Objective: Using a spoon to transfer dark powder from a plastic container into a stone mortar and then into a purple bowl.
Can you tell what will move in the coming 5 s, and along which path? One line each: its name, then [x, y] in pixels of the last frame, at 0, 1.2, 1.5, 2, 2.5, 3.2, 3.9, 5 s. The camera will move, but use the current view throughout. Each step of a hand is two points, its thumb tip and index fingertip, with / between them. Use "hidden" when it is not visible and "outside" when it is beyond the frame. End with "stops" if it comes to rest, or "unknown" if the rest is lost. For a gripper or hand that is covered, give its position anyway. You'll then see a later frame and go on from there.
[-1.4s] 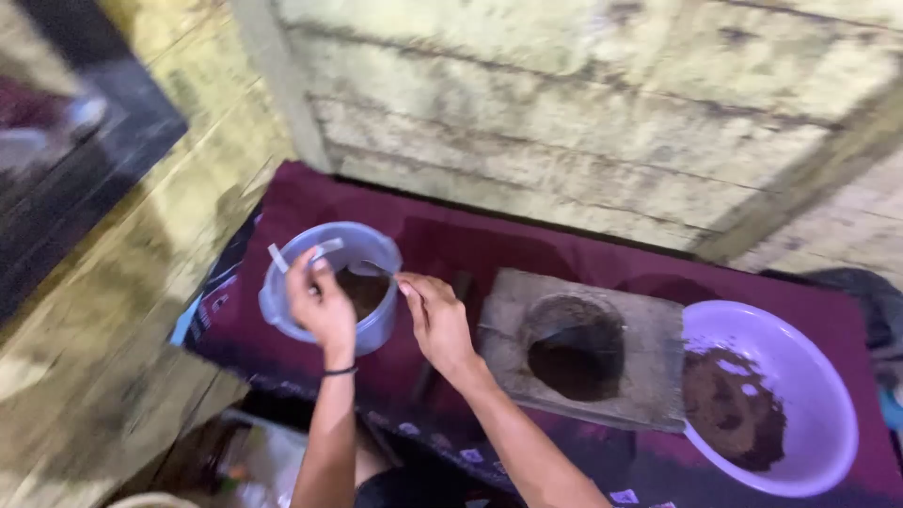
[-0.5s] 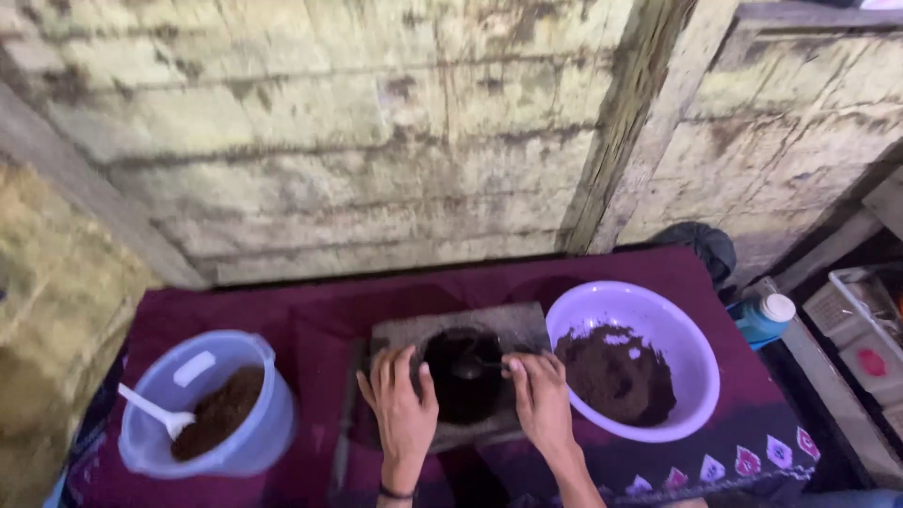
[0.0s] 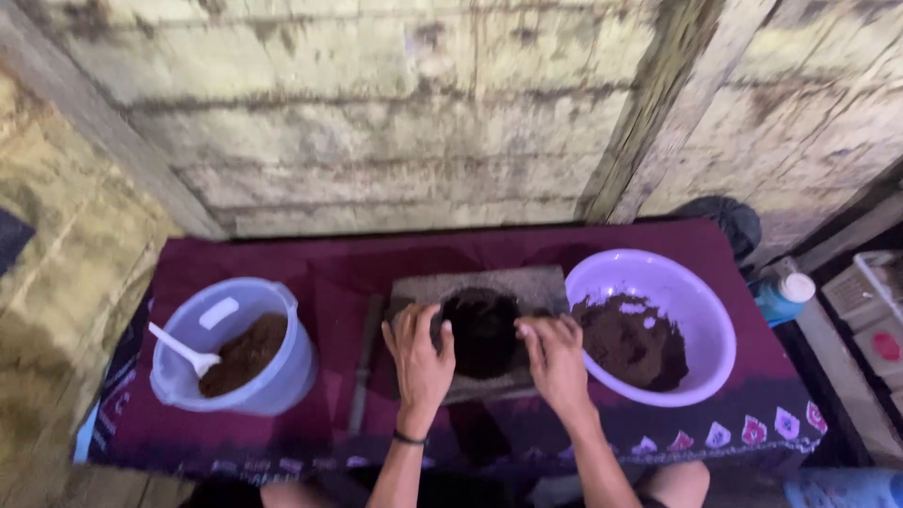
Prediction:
metal spoon: [509, 326] [478, 290] [495, 294] [486, 306] [468, 340] [468, 336] [473, 334] [491, 327]
left hand: [446, 324]/[440, 309] [423, 328]/[426, 310] [439, 327]/[439, 314] [423, 321]/[428, 310] [410, 319]/[419, 307] stops
right hand: [525, 330]/[515, 324] [501, 294]/[490, 297] [511, 295]/[503, 297] [497, 304]/[497, 303] [472, 348]/[471, 346] [480, 344]/[474, 346] [487, 340]/[480, 342] [501, 330]/[492, 330]

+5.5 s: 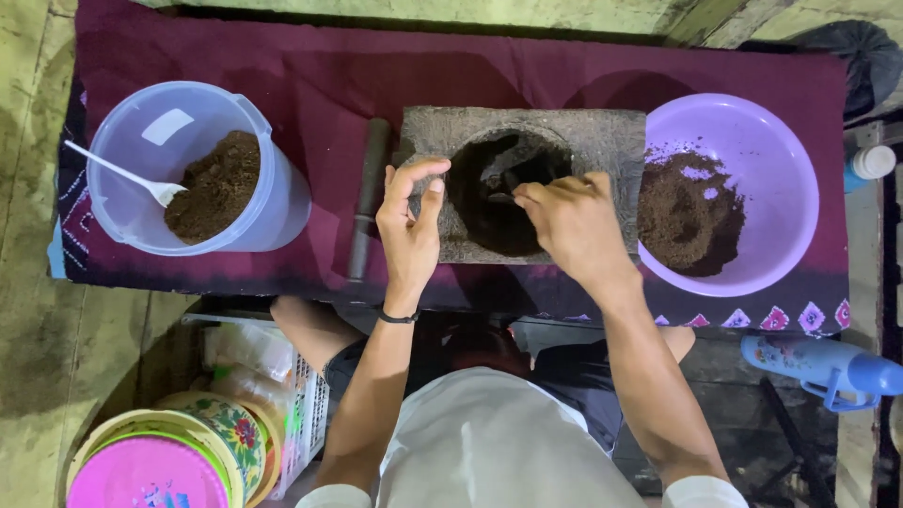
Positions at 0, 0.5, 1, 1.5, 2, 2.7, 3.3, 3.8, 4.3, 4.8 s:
metal spoon: [515, 196] [513, 179] [499, 177] [502, 189] [504, 193] [506, 218] [511, 212] [539, 159] [535, 189] [537, 210]
right hand: [526, 196]/[521, 199] [519, 175]/[522, 180] [512, 183]/[503, 184] [511, 213]/[500, 202] [516, 221]/[502, 208] [514, 238]/[501, 227] [516, 227]/[504, 221] [546, 162]/[533, 157] [546, 186]/[539, 192] [549, 206]/[541, 216]

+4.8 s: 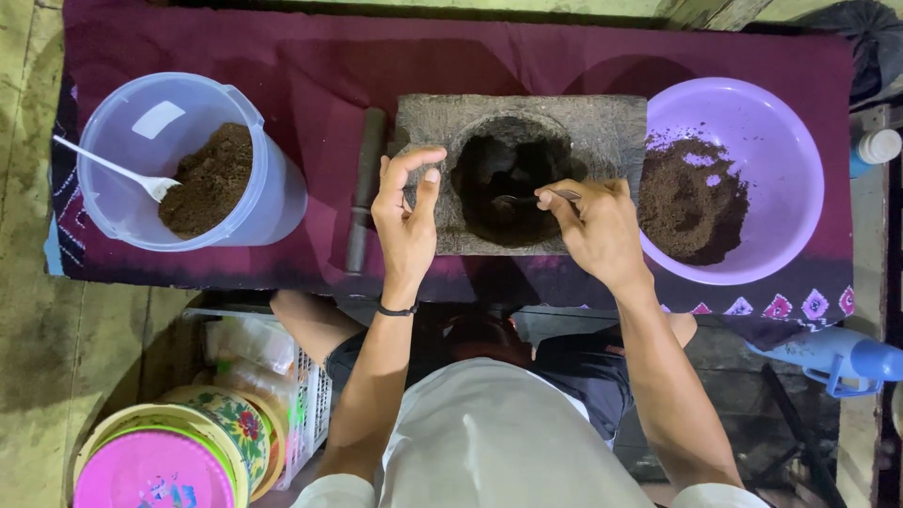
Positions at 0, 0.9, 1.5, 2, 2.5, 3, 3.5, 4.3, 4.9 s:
metal spoon: [535, 199] [550, 215] [561, 206] [588, 175] [434, 157] [192, 142] [209, 175] [169, 171] [195, 152]
left hand: [433, 169]/[443, 157] [433, 169]/[444, 157] [438, 170]/[445, 154] [445, 136]/[486, 121] [313, 138]/[362, 109] [76, 168]/[90, 151] [83, 172]/[94, 162] outside/[18, 195] [50, 204]/[70, 202]
right hand: [547, 195]/[539, 205] [579, 201]/[560, 224] [606, 186]/[576, 202] [650, 165]/[609, 173] [473, 126]/[447, 143] [204, 120]/[201, 124] [215, 172]/[204, 174] [154, 168]/[172, 168] [207, 149]/[217, 157]

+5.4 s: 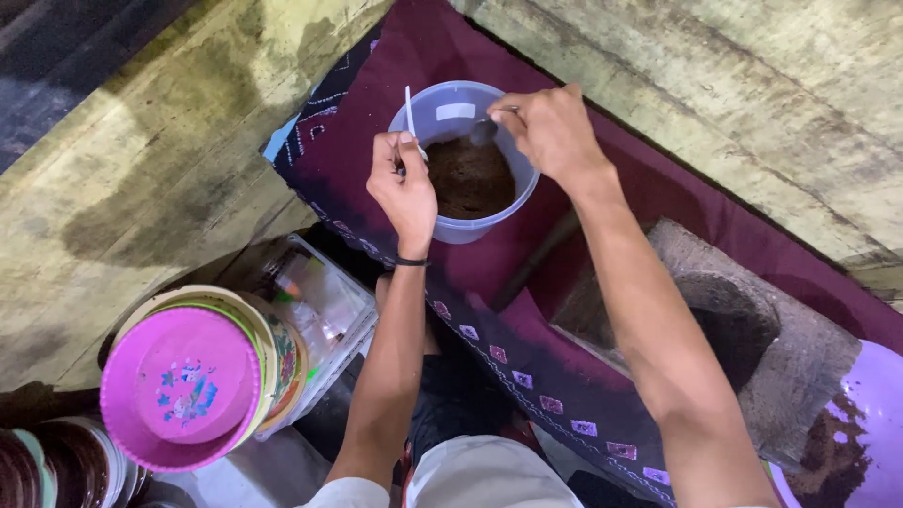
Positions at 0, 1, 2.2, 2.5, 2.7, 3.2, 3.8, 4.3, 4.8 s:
metal spoon: [495, 119] [522, 178] [728, 338] [729, 343] [743, 360] [723, 365] [751, 397] [743, 386] [796, 402]
left hand: [401, 135]/[414, 154] [405, 137]/[417, 141] [682, 288]/[691, 255] [681, 288]/[685, 261] [680, 287]/[685, 255] [687, 312]/[693, 247] [673, 320]/[685, 265] [674, 319]/[688, 266] [676, 313]/[686, 265]
right hand: [495, 113]/[492, 113] [554, 186]/[538, 174] [729, 355]/[714, 343] [724, 359]/[713, 344] [752, 373]/[739, 358] [725, 373]/[718, 364] [760, 425]/[751, 411] [748, 410]/[740, 396] [816, 431]/[812, 415]

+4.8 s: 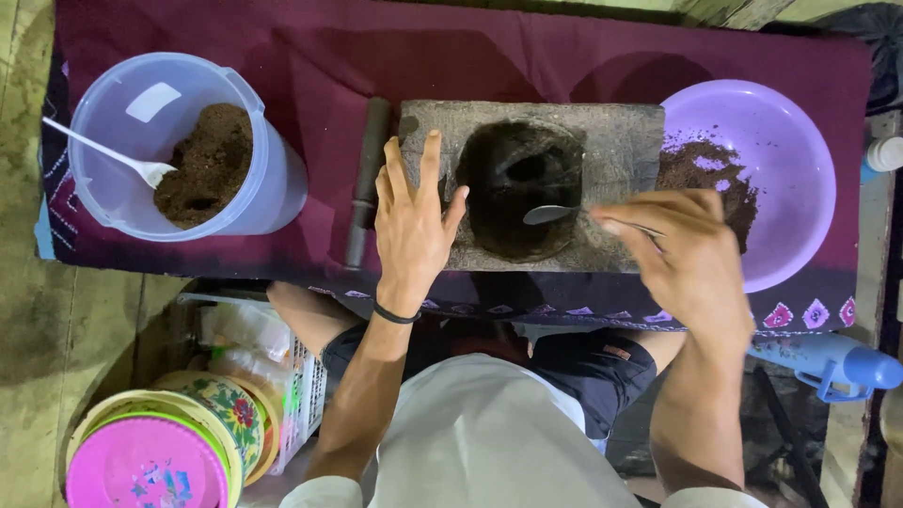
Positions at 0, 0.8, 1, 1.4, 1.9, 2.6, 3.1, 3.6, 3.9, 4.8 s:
metal spoon: [583, 210] [595, 219] [577, 192] [548, 195] [532, 178] [530, 179] [544, 155] [541, 199] [553, 226] [555, 219]
right hand: [607, 229]/[601, 214] [622, 223]/[612, 221] [593, 202]/[584, 195] [560, 195]/[550, 190] [538, 175]/[526, 174] [535, 183]/[532, 184] [562, 166]/[545, 158] [557, 203]/[548, 206] [571, 226]/[559, 230] [604, 209]/[576, 210]

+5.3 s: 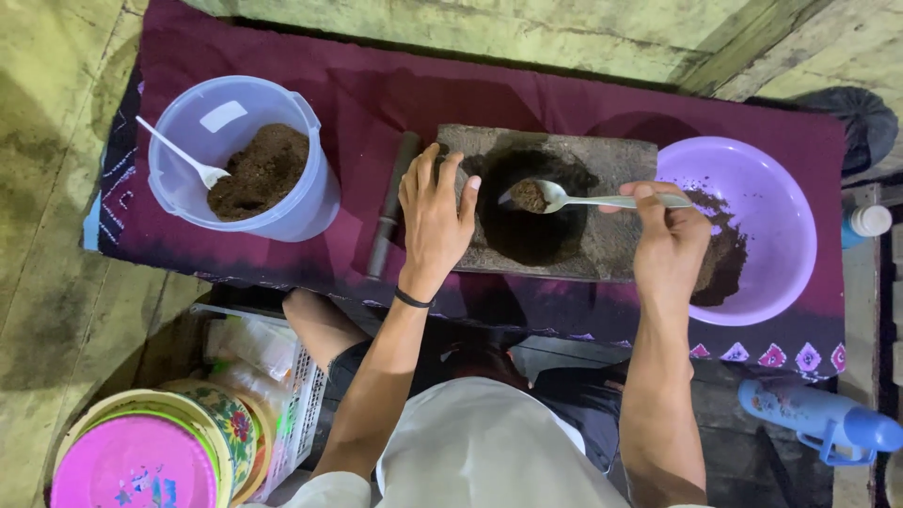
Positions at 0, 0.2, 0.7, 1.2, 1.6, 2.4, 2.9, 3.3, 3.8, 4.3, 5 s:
metal spoon: [593, 200] [602, 183] [506, 143] [254, 120] [270, 150] [583, 203] [546, 217] [565, 217] [554, 233] [547, 242] [580, 231]
left hand: [475, 179]/[459, 157] [436, 152]/[452, 138] [379, 143]/[413, 115] [143, 163]/[167, 121] [189, 167]/[198, 160] [473, 160]/[489, 184] [518, 212]/[491, 147] [513, 213]/[490, 155] [510, 209]/[488, 156] [499, 198]/[487, 160] [495, 189]/[485, 159]
right hand: [647, 187]/[616, 189] [660, 169]/[629, 175] [554, 110]/[532, 130] [295, 85]/[273, 96] [286, 157]/[272, 154] [596, 212]/[587, 200] [557, 226]/[542, 218] [573, 225]/[569, 220] [562, 237]/[555, 237] [574, 247]/[556, 245] [625, 227]/[595, 228]

